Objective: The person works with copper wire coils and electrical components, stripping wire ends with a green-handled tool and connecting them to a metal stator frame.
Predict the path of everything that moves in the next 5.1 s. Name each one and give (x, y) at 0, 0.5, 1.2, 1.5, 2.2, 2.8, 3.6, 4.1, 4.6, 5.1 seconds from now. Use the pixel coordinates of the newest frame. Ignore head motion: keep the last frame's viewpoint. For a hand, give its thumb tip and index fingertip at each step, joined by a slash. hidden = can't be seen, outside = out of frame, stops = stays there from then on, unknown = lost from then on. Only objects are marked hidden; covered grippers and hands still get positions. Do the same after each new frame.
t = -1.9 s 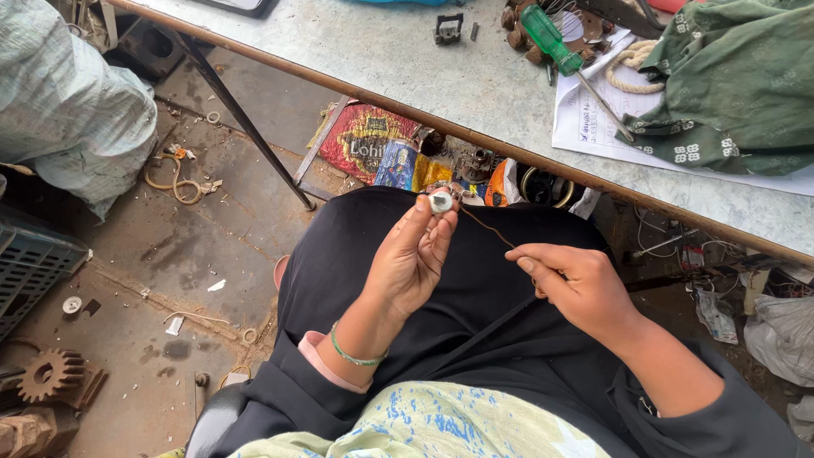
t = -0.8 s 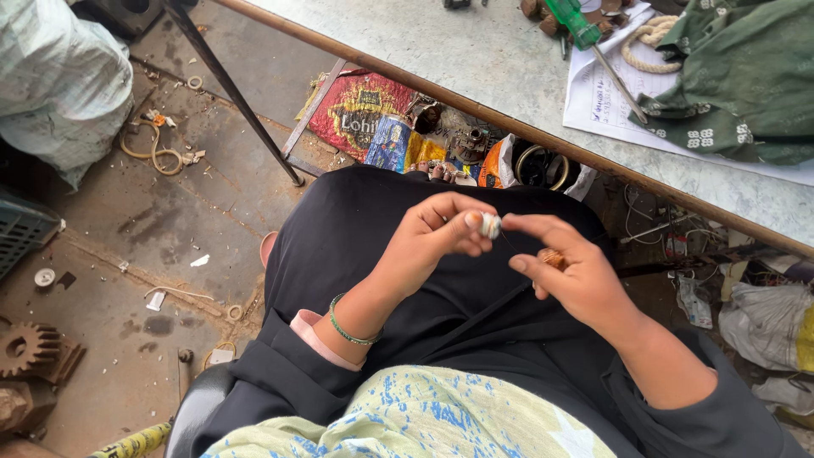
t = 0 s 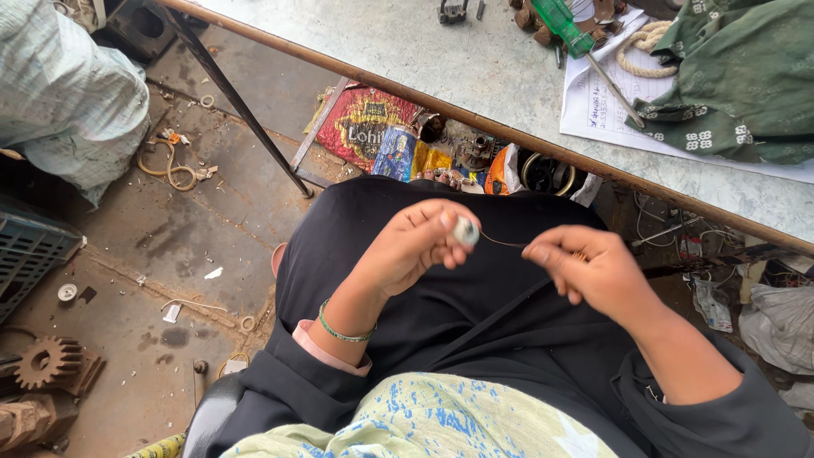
small white plastic bobbin: (467, 232) (476, 221) (464, 211) (481, 244) (479, 229) (493, 244) (500, 257) (479, 239) (509, 301) (488, 260)
bundle of copper wire: (576, 257) (510, 270) (553, 271) (565, 260) (552, 279) (550, 294) (552, 284) (556, 296) (575, 279) (552, 269)
left hand: (448, 213)/(472, 222) (470, 223)/(476, 208) (465, 223)/(467, 206) (467, 229)/(483, 234) (467, 223)/(479, 216) (484, 245)/(491, 231) (492, 262)/(497, 244) (477, 244)/(478, 230) (506, 311)/(503, 298) (474, 247)/(490, 252)
right hand: (539, 253)/(530, 255) (529, 280)/(520, 288) (520, 278)/(508, 242) (534, 257)/(527, 247) (520, 279)/(507, 276) (513, 319)/(529, 307) (518, 288)/(503, 259) (524, 292)/(517, 288) (542, 270)/(532, 264) (544, 279)/(522, 243)

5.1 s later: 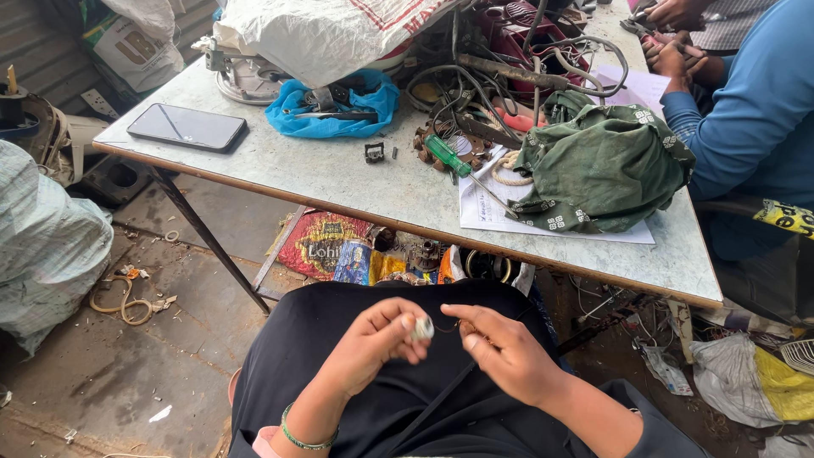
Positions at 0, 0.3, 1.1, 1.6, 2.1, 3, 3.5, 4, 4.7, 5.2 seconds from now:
small white plastic bobbin: (422, 328) (444, 366) (423, 315) (437, 323) (444, 340) (424, 312) (438, 337) (422, 305) (448, 357) (428, 311)
bundle of copper wire: (473, 329) (493, 340) (476, 346) (483, 339) (491, 327) (502, 354) (502, 305) (488, 356) (489, 330) (455, 333)
left hand: (409, 318)/(424, 321) (440, 363)/(442, 360) (420, 318)/(421, 308) (436, 333)/(434, 316) (437, 347)/(443, 333) (425, 321)/(423, 306) (429, 336)/(435, 331) (417, 310)/(419, 296) (441, 352)/(442, 354) (422, 314)/(426, 304)
right hand: (468, 339)/(447, 310) (473, 335)/(469, 332) (471, 344)/(472, 351) (454, 339)/(450, 326) (464, 319)/(464, 318) (473, 353)/(473, 356) (509, 287)/(504, 297) (483, 325)/(487, 336) (462, 328)/(469, 305) (451, 356)/(447, 345)

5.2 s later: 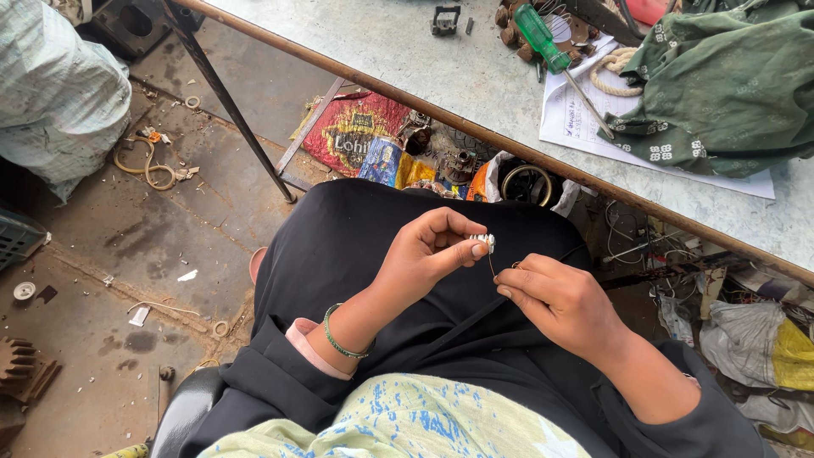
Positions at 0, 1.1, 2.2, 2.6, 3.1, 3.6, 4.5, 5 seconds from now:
small white plastic bobbin: (483, 242) (472, 234) (492, 253) (486, 265) (489, 262) (475, 228) (487, 275) (487, 259)
bundle of copper wire: (511, 270) (507, 293) (535, 302) (561, 280) (531, 239) (501, 277) (535, 237) (517, 259)
left hand: (477, 244)/(481, 233) (472, 241)/(469, 227) (487, 259)/(493, 241) (484, 272)/(487, 260) (478, 255)/(491, 251) (470, 236)/(474, 219) (481, 281)/(490, 269) (476, 258)/(487, 245)
right hand: (503, 294)/(500, 281) (527, 312)/(523, 311) (505, 305)/(499, 302) (552, 254)/(544, 251) (535, 256)/(526, 249) (513, 294)/(507, 291) (546, 241)/(538, 243) (526, 264)/(526, 260)

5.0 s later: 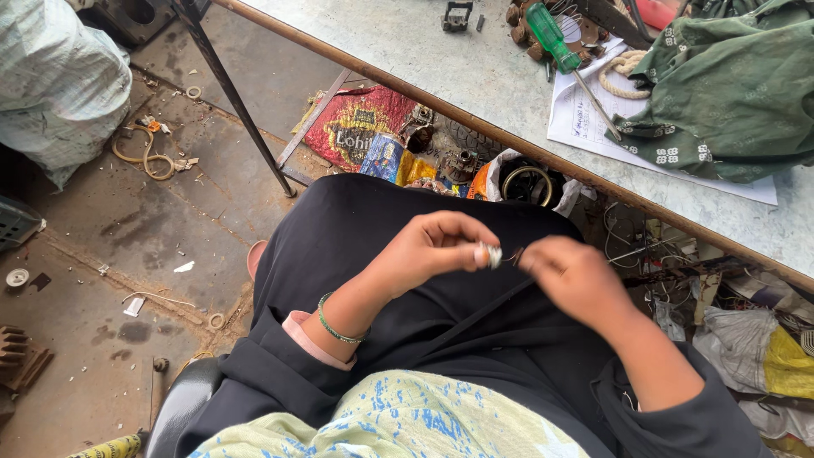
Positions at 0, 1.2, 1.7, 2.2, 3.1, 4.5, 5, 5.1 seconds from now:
small white plastic bobbin: (492, 256) (486, 255) (482, 232) (488, 264) hidden hidden (455, 303) (455, 303)
bundle of copper wire: (520, 257) (581, 271) (493, 308) (538, 281) (504, 287) (493, 248) (496, 243) (500, 250)
left hand: (481, 254)/(492, 241) (489, 263)/(492, 250) (469, 220)/(486, 222) (488, 257)/(483, 259) (493, 327)/(514, 271) (489, 250)/(508, 220) (491, 237)/(494, 222) (497, 249)/(500, 237)
right hand: (528, 262)/(529, 258) (610, 239)/(592, 240) (507, 289)/(496, 287) (541, 253)/(534, 253) (524, 304)/(516, 308) (515, 273)/(509, 268) (542, 260)/(517, 269) (530, 264)/(510, 275)

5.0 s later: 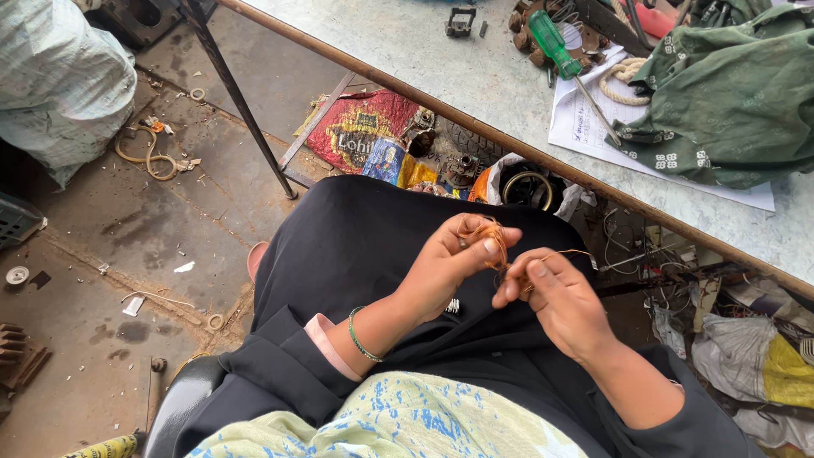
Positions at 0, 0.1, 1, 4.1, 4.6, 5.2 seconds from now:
bundle of copper wire: (495, 247) (499, 254) (474, 253) (528, 407) (529, 409) (481, 328)
left hand: (490, 241)/(493, 226) (495, 253)/(499, 241) (491, 257)/(498, 248) unknown
right hand: (540, 264)/(516, 273) (528, 269)/(508, 280) (544, 265)/(529, 236) (539, 348)/(532, 325) (538, 349)/(532, 326) (555, 343)/(554, 323)

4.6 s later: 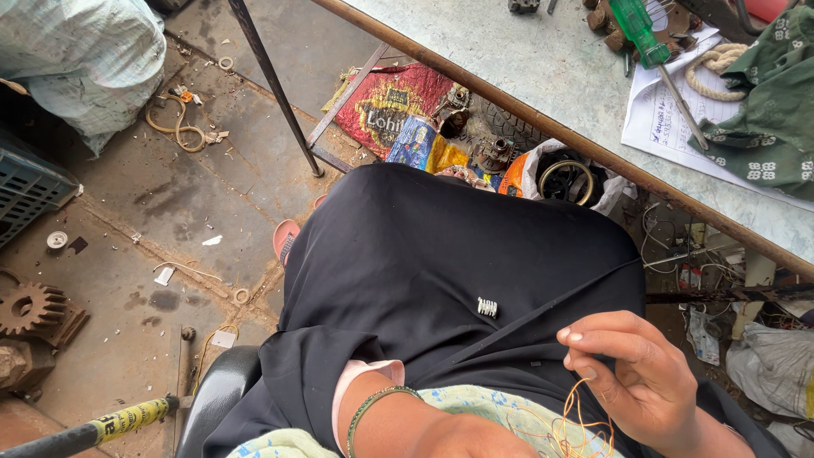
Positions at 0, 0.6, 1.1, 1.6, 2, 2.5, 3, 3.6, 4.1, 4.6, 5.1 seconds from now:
bundle of copper wire: (570, 426) (535, 348) (558, 316) (561, 327) (555, 315) (544, 327) (546, 331) (551, 263) (549, 318) (568, 285) (568, 297)
right hand: (581, 361)/(577, 336) (603, 358)/(604, 337) outside outside (640, 308)/(650, 312) (605, 330)/(619, 311) (600, 345)/(614, 301) (564, 308)/(569, 268) (571, 316)/(543, 281) (543, 329)/(552, 285) (536, 323)/(572, 285)

